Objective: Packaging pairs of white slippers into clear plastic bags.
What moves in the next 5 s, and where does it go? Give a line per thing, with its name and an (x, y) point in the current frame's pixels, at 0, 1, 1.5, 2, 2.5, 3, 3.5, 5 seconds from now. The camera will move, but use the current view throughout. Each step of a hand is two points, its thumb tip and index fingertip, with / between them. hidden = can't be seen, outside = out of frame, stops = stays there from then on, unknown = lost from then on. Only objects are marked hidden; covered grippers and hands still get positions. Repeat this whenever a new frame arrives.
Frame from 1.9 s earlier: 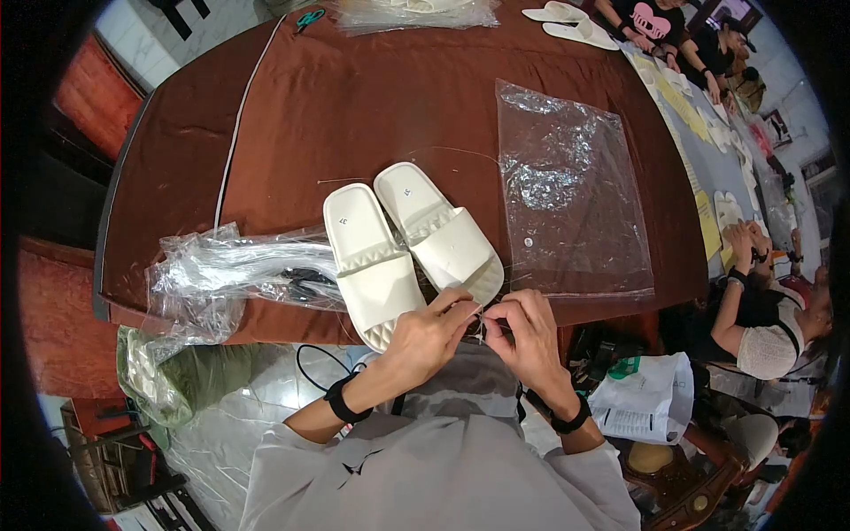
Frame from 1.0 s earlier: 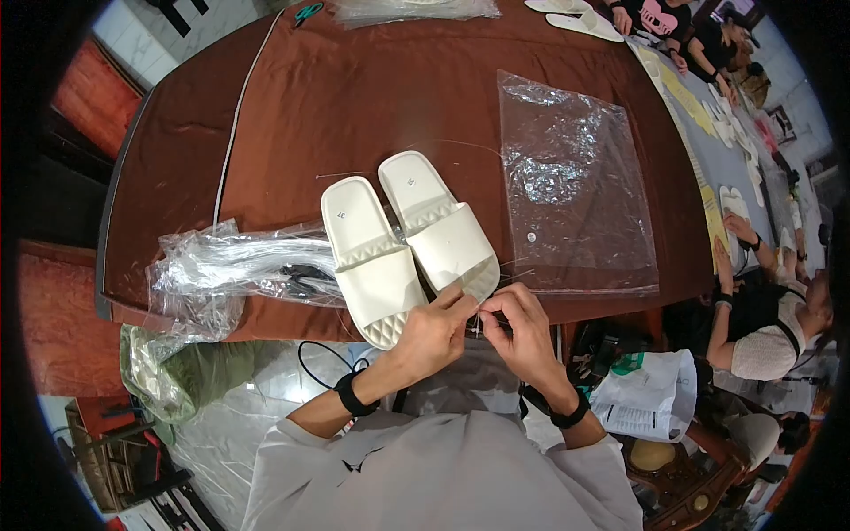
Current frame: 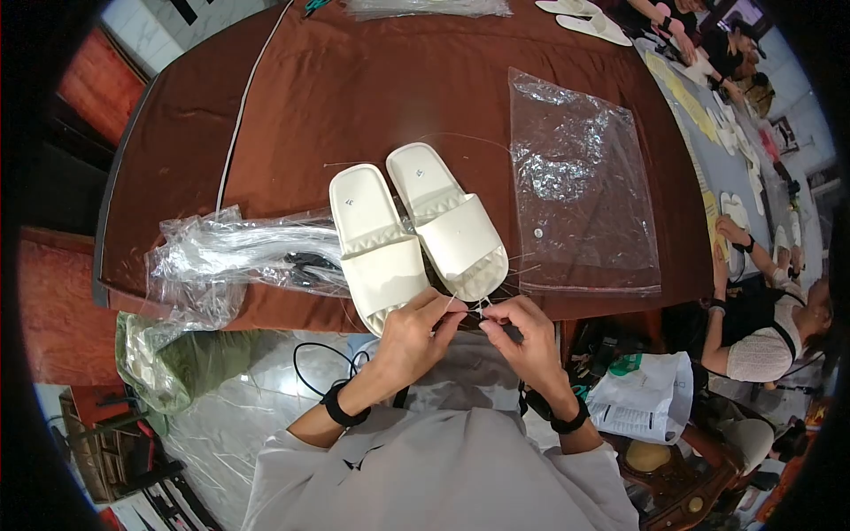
thin plastic tag fastener: (474, 311) (445, 321) (480, 304) (483, 306) (484, 307) hidden hidden hidden
left hand: (459, 316)/(460, 307) (386, 318)/(386, 308) (464, 309)/(475, 290) (472, 310)/(476, 302) (464, 319)/(478, 306) (377, 295)/(378, 276) (376, 288)/(360, 250) (387, 265)/(375, 245)
right hand: (485, 325)/(491, 313) (495, 340)/(510, 333) (488, 315)/(495, 311) (492, 320)/(497, 314) (488, 317)/(493, 312) (511, 318)/(516, 313) (481, 320)/(490, 310) (448, 291)/(474, 264)

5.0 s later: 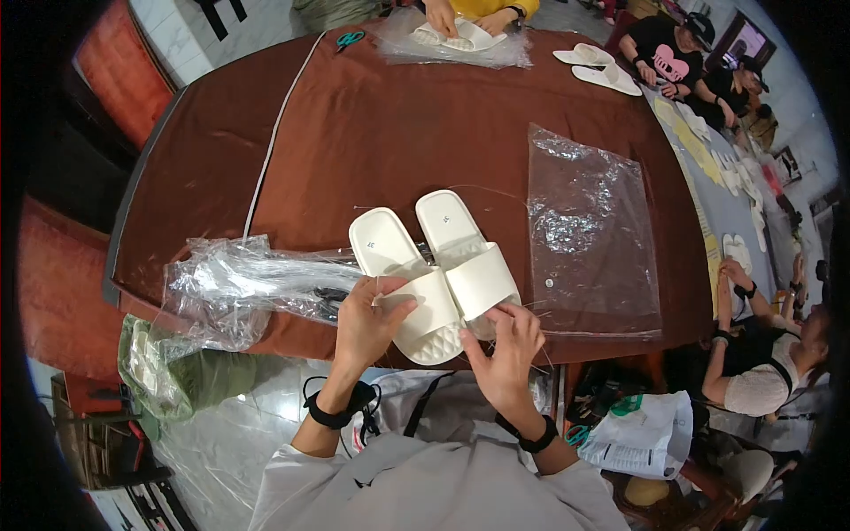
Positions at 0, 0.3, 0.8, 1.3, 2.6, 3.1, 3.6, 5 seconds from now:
pair of white slippers: (433, 275) (440, 273) (596, 245) (676, 243) (680, 252) (680, 252) hidden hidden
clear bag of white plastic ties: (272, 279) (272, 279) (272, 279) (272, 279) (312, 282) (316, 256) (282, 267) (306, 262)
green woven sack: (182, 370) (182, 370) (182, 370) (182, 370) (182, 370) (182, 370) (182, 370) (160, 375)
left hand: (411, 306)/(400, 286) (404, 302)/(399, 284) (413, 297)/(436, 301) (430, 281)/(455, 307) (321, 269)/(318, 249) (326, 237)/(328, 233) (211, 290)/(194, 265) (195, 372)/(208, 379)
right hand: (465, 332)/(491, 308) (454, 321)/(473, 304) (617, 304)/(641, 299) (680, 270)/(688, 274) (376, 181)/(368, 176) (380, 250)/(371, 250) (352, 350)/(333, 332) (355, 347)/(345, 329)

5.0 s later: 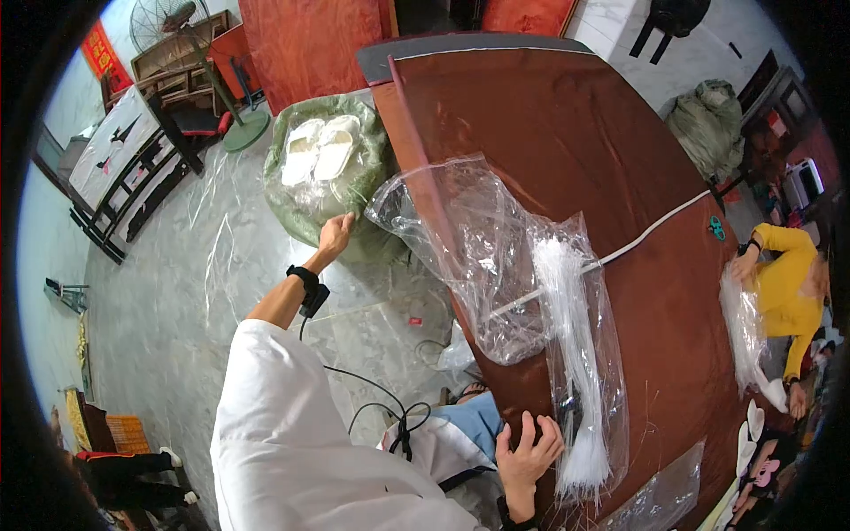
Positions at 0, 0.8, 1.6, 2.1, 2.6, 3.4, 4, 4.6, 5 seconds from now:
green woven sack: (328, 175) (376, 305) (418, 363) stops
bagged pair of white slippers: (320, 150) (320, 150) (379, 271) (320, 238) (391, 27) (688, 307) (692, 319) (752, 327) (752, 327)
left hand: (349, 211)/(346, 226) (445, 366)/(429, 372) (415, 336)/(396, 296) (272, 203)/(268, 187) outside (660, 373)/(697, 312) (684, 411)/(707, 388) (405, 349)/(422, 319) (377, 324)/(363, 292)
right hand: (512, 426)/(527, 413) (509, 418)/(525, 404) (510, 419)/(529, 404) (504, 431)/(527, 417) (532, 455)/(545, 444) (555, 455)/(571, 450) (558, 456)/(568, 450) (573, 457)/(579, 451) (571, 461)/(578, 452)

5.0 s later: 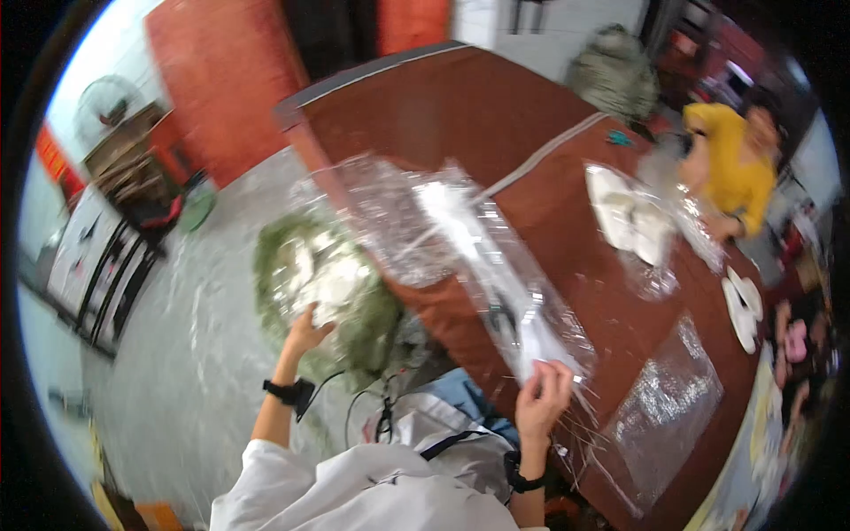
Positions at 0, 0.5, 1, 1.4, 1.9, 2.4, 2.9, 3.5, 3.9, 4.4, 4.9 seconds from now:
green woven sack: (325, 292) (325, 292) (325, 292) (325, 292) (325, 292) (325, 292) (325, 292) (325, 292) (308, 303) (317, 303) (317, 303)
bagged pair of white slippers: (325, 281) (332, 282) (339, 286) (314, 276) (444, 166) (633, 259) (644, 257) (644, 249) stops
left hand: (327, 324)/(309, 303) (311, 291)/(292, 281) (283, 259)/(285, 255) (252, 256)/(250, 244) (382, 96)/(392, 76) (568, 193)/(582, 201) (610, 284)/(624, 266) (296, 304)/(297, 293) (365, 385)/(342, 343) (309, 320)/(308, 307) (335, 321)/(305, 281)
right hand: (533, 375)/(535, 363) (518, 375)/(521, 365) (513, 372)/(518, 364) (511, 372)/(518, 363) (513, 369)/(517, 359) (543, 385)/(552, 377) (545, 393)/(551, 384) (507, 394)/(503, 389) (374, 361)/(359, 343) (395, 363)/(390, 356) (405, 365)/(404, 360)

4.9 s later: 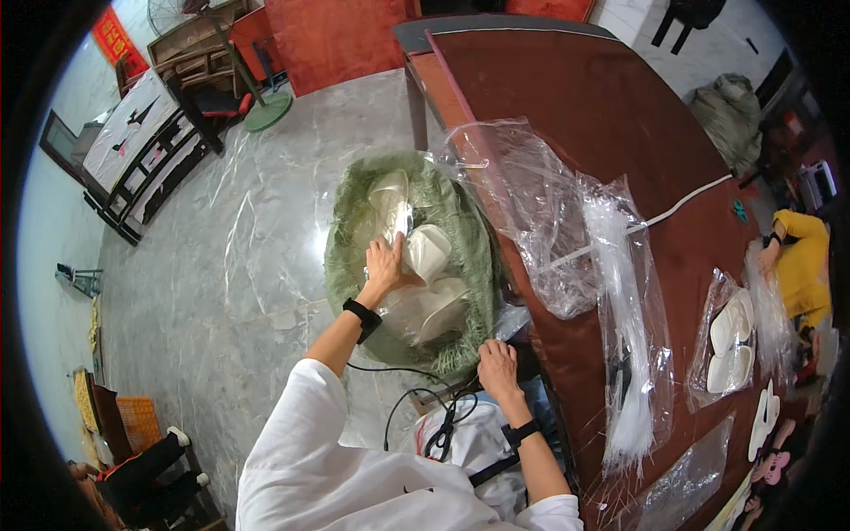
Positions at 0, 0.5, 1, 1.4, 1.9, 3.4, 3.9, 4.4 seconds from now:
green woven sack: (412, 263) (417, 261) (422, 289) (426, 278) (435, 289) stops
bagged pair of white slippers: (405, 226) (408, 214) (403, 145) outside (781, 262) (726, 296) stops
bagged pair of white slippers: (428, 308) (419, 288) (426, 267) (357, 173) (752, 345) (713, 401) stops
pair of white slippers: hidden (453, 319) (453, 319) (453, 319) hidden (426, 281) (384, 218) (686, 294)
clear plastic bag: hidden (453, 319) (453, 319) (453, 319) hidden (424, 276) (395, 202) (691, 287)
left hand: (420, 285)/(400, 229) (389, 227)/(393, 218) (337, 155)/(342, 144) outside (794, 207)/(792, 196) (432, 298)/(424, 285) (265, 162)/(283, 135) (528, 177)/(559, 169)
right hand: (480, 359)/(481, 352) (500, 360)/(499, 350) (496, 362)/(497, 351) (474, 369)/(474, 359) (571, 449)/(582, 441) (631, 483)/(648, 480) (629, 486)/(650, 484) (665, 499)/(692, 491)

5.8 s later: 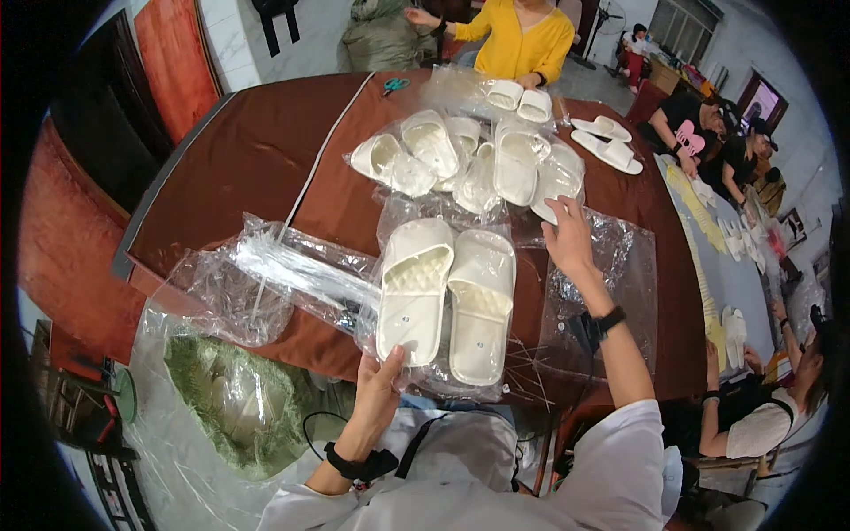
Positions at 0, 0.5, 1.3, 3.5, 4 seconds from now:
pair of white slippers: (446, 300) (449, 302) (452, 303) (474, 369) (455, 329)
clear plastic bag: (445, 292) (446, 300) (451, 307) (273, 254) (211, 320)
left hand: (395, 348)/(390, 330) (390, 366)/(374, 339) (425, 359)/(440, 345) (180, 257)/(160, 233) (154, 278)/(156, 256)
right hand: (545, 228)/(547, 208) (478, 392)/(481, 379) (444, 413)/(448, 384) (474, 368)/(486, 371) (450, 318)/(463, 322)

